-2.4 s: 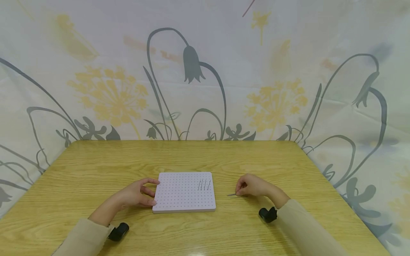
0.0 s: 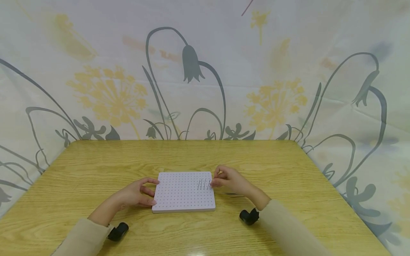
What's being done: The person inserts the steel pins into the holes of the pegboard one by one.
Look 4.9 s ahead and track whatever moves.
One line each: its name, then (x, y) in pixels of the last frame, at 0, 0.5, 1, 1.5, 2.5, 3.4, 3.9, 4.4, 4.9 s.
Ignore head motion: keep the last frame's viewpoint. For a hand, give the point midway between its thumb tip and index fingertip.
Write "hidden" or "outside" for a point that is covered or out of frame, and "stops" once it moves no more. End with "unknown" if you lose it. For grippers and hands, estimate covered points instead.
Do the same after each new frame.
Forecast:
steel pin: hidden hidden hidden hidden hidden (244, 192) (247, 189) (245, 179) (239, 174)
right hand: (215, 180) (212, 184) (214, 185) (223, 184) (238, 187) (246, 190) (246, 189) (244, 181) (237, 176)

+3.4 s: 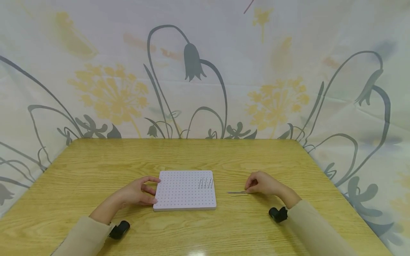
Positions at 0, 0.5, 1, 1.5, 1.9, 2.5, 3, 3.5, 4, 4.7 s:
steel pin: (245, 191) (248, 188) (246, 179) (240, 173) (234, 174) (226, 178) (216, 180) (205, 183) stops
right hand: (247, 189) (247, 188) (245, 180) (238, 175) (233, 174) (224, 179) (216, 182) (207, 184) stops

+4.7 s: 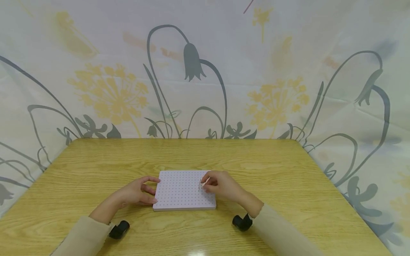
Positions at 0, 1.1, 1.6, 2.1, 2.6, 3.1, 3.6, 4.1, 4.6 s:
steel pin: hidden hidden hidden hidden (236, 193) (237, 192) (232, 180) (224, 180) (212, 182)
right hand: (205, 186) (227, 187) (234, 190) (239, 191) (237, 193) (237, 191) (231, 182) (224, 181) (212, 182)

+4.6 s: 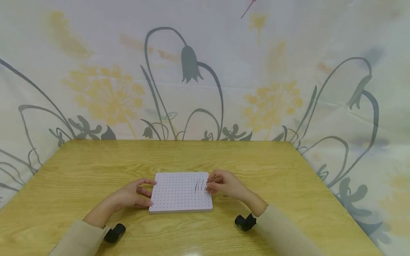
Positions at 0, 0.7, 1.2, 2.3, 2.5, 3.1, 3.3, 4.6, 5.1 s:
steel pin: (209, 183) (204, 183) (201, 185) stops
right hand: (209, 184) (203, 184) (203, 186) (212, 188) (217, 189) (227, 190) (230, 189) (232, 195) (233, 193)

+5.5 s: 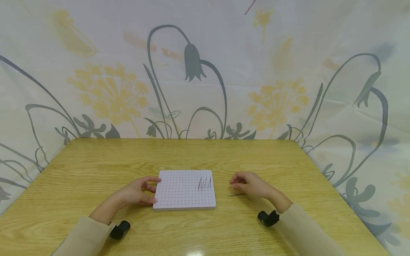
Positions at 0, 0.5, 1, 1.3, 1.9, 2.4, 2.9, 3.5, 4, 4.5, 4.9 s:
steel pin: (233, 183) (228, 178) (219, 181) (215, 182) (208, 184) stops
right hand: (233, 185) (227, 182) (218, 183) (214, 185) (209, 185) (208, 188) (213, 186) (226, 187) (233, 189) (237, 191) (237, 194)

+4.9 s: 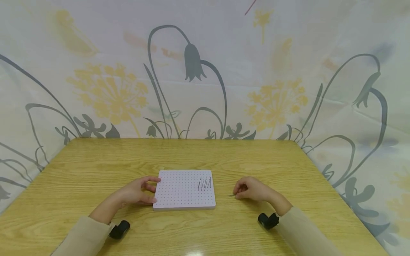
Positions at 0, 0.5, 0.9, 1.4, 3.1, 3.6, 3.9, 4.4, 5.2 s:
steel pin: (236, 195) (236, 195) (236, 191) (232, 181) (210, 183) stops
right hand: (236, 194) (236, 194) (236, 191) (232, 183) (211, 184) (211, 188) (217, 188) (227, 190) (238, 196)

